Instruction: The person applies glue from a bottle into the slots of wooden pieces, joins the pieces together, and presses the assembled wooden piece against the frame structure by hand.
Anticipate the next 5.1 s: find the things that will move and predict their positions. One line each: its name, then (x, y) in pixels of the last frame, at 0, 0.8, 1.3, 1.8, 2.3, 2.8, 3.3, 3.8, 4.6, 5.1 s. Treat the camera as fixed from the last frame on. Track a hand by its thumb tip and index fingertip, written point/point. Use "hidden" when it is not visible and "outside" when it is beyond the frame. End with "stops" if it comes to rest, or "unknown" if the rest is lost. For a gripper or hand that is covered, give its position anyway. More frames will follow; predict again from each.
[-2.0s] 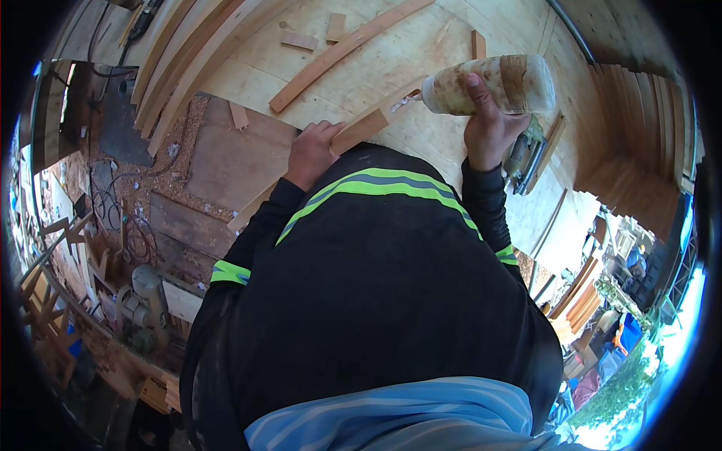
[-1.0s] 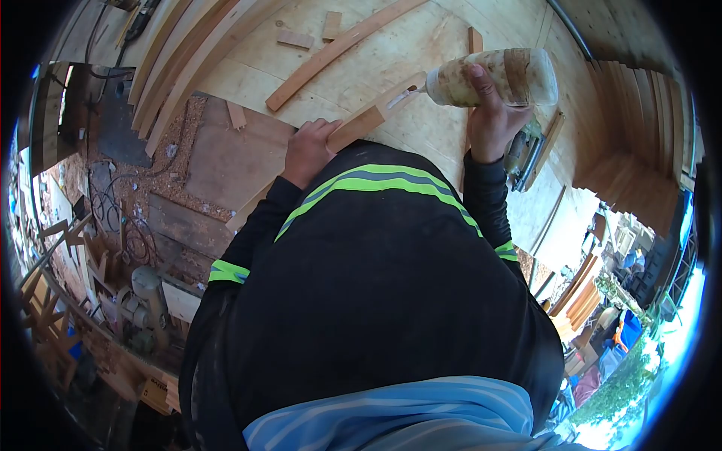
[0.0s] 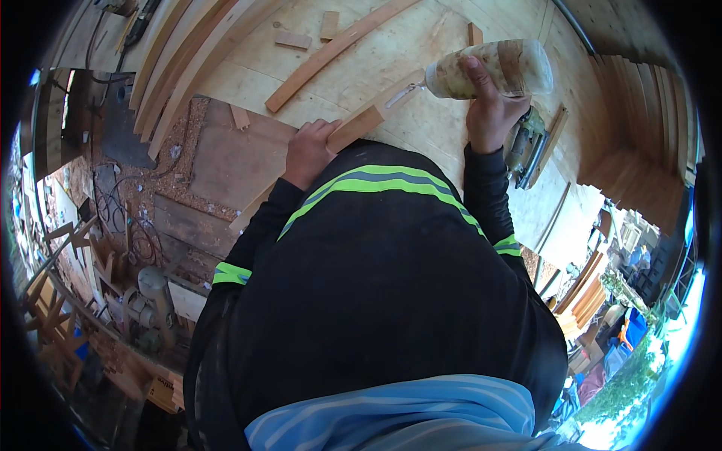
plastic glue bottle: (489, 71) (493, 68) (513, 107) (511, 40) outside stops
tapered slotted wooden leg: (345, 135) (351, 132) (381, 73) (369, 74) (361, 73) stops
blue block: hidden outside outside outside outside outside outside (383, 85) (237, 124) (207, 155)
left hand: (342, 148)/(340, 122) (346, 147)/(342, 121) (373, 89)/(356, 73) (365, 71)/(349, 46) (227, 122)/(214, 109) outside outside (382, 78)/outside (188, 140)/(226, 33) (152, 165)/(194, 43)
right hand: (470, 60)/(487, 52) (463, 58)/(487, 52) (531, 103)/(523, 93) (510, 39)/(494, 25) (467, 3)/outside (571, 117)/(554, 81) (661, 182)/(647, 90) unknown

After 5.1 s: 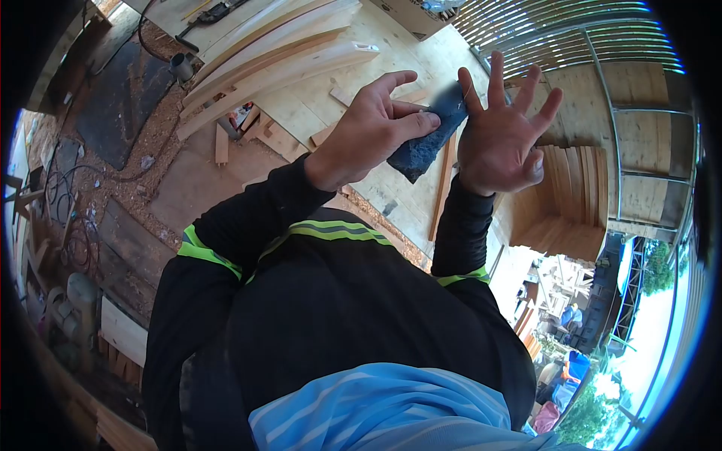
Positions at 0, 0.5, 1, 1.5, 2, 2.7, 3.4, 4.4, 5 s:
tapered slotted wooden leg: (274, 81) (274, 81) (274, 81) (274, 81) (274, 81) (274, 81) (259, 72) (243, 119) (241, 122)
blue block: (430, 132) (410, 144) (384, 124) (387, 152) (365, 140) (428, 149) (467, 143) stops
small flat wooden tenon: (342, 97) (342, 97) (342, 97) (342, 97) (342, 97) (342, 97) (342, 97) (327, 61) (323, 66)
left hand: (433, 118)/(414, 81) (410, 113)/(414, 98) (384, 128)/(351, 76) (366, 157)/(381, 85) (376, 139)/(348, 99) (446, 150)/(422, 120) (333, 73)/(331, 44) (297, 87)/(289, 77) (296, 87)/(290, 77)
right hand: (549, 159)/(562, 86) (453, 206)/(572, 145) (564, 150)/(503, 84) (467, 99)/(393, 104) (520, 177)/(488, 124) (438, 165)/(440, 151) (469, 140)/(485, 142) (341, 63)/(336, 60) (338, 68)/(331, 66)

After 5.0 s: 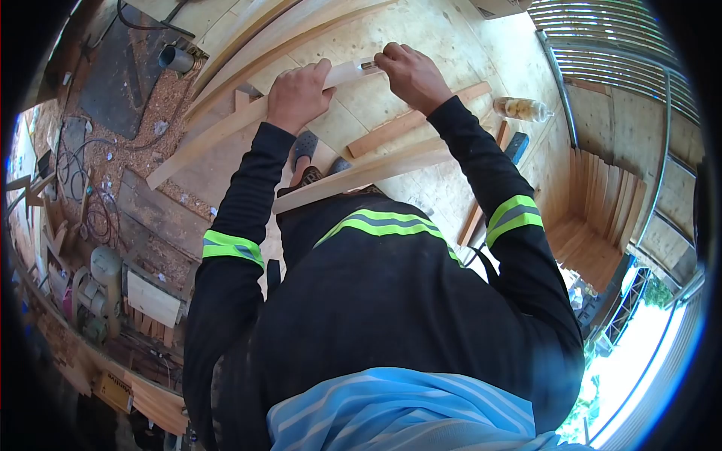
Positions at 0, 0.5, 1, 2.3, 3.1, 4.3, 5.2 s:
tapered slotted wooden leg: (384, 168) (384, 168) (384, 168) (384, 168) (384, 168) (449, 162) (621, 208)
tapered slotted wooden leg: (262, 110) (264, 110) (263, 112) (267, 112) (440, 13) outside outside
small flat wooden tenon: (369, 65) (378, 64) (373, 64) (379, 62) (595, 49) (647, 72) (585, 119)
right hand: (389, 68)/(380, 64) (401, 67)/(395, 60) (392, 72)/(386, 60) (397, 75)/(393, 61) (575, 116)/(474, 31) (452, 154)/(474, 147) (575, 199)/(626, 184)

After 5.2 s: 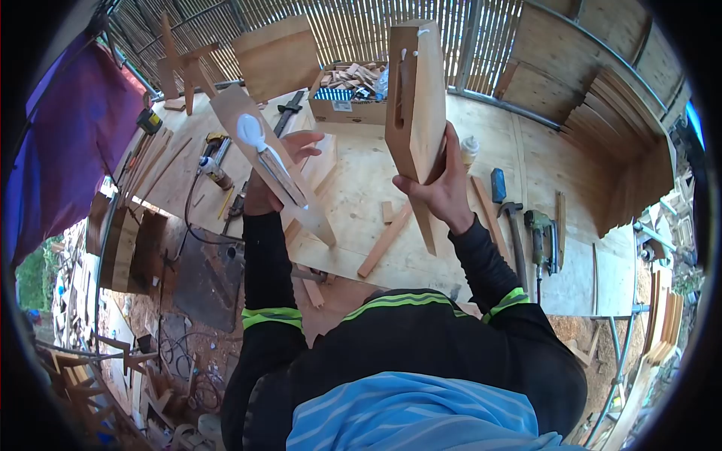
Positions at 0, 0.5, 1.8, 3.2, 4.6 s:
tapered slotted wooden leg: (419, 141) (338, 181) (322, 183) (333, 173) (342, 168)
tapered slotted wooden leg: (280, 171) (263, 177) (254, 169) (278, 159) (279, 156)
small flat wooden tenon: (282, 177) (257, 176) (251, 170) (279, 157) (284, 143)
left hand: (274, 171)/(299, 123) (254, 141)/(287, 141) (216, 116)/(257, 89) (245, 152)/(285, 114) (262, 156)/(289, 108)
right hand: (399, 179)/(442, 119) (344, 221)/(321, 167) (346, 78)/(279, 84) (273, 75)/(228, 95) (367, 179)/(331, 181)

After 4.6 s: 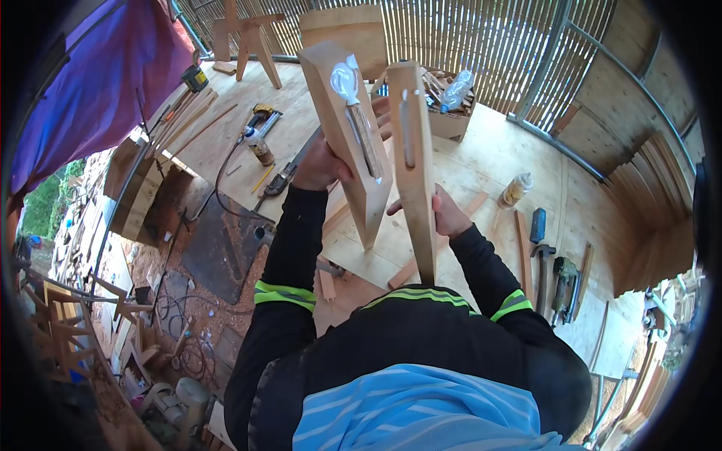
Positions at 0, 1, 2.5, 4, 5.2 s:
tapered slotted wooden leg: (415, 180) (520, 177) (531, 152) (539, 169) (546, 263)
tapered slotted wooden leg: (355, 152) (400, 154) (417, 142) (440, 146) (481, 227)
small flat wooden tenon: (364, 140) (456, 130) hidden hidden hidden
left hand: (342, 150)/(374, 102) (419, 172)/(412, 134) (441, 164)/(427, 122) (464, 164)/(449, 128) (513, 229)/(503, 211)
right hand: (444, 201)/(396, 190) (509, 221)/(535, 180) (524, 196)/(543, 165) (527, 205)/(554, 166) (543, 271)/(548, 266)

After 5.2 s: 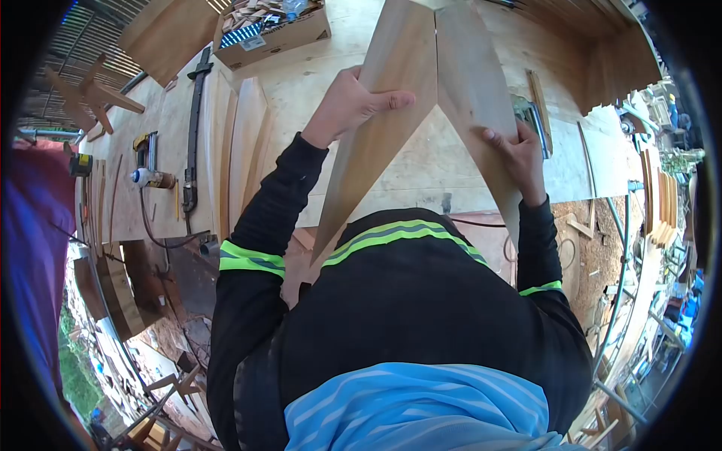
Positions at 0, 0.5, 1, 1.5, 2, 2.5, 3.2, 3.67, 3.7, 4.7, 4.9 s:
tapered slotted wooden leg: (485, 118) (472, 161) (461, 144) (457, 134) (453, 125) (454, 128) (482, 101) (470, 137) (467, 138) (456, 137) (456, 136)
tapered slotted wooden leg: (376, 118) (397, 160) (398, 146) (399, 142) (400, 132) (401, 131) (421, 96) (412, 136) stops
left hand: (414, 101)/(395, 85) (425, 135)/(411, 132) (419, 160)/(387, 125) (416, 159)/(387, 123) (420, 143)/(388, 110) (419, 139)/(389, 108) (434, 114)/(406, 68) (424, 148)/(399, 110) (423, 151)/(397, 114) (427, 142)/(396, 109) (427, 142)/(396, 109)
right hand: (485, 131)/(490, 119) (464, 157)/(471, 161) (447, 156)/(462, 122) (446, 150)/(456, 118) (441, 140)/(456, 106) (449, 148)/(459, 115) (473, 130)/(504, 88) (462, 156)/(480, 115) (460, 158)/(476, 118) (447, 151)/(459, 114) (447, 151)/(458, 114)

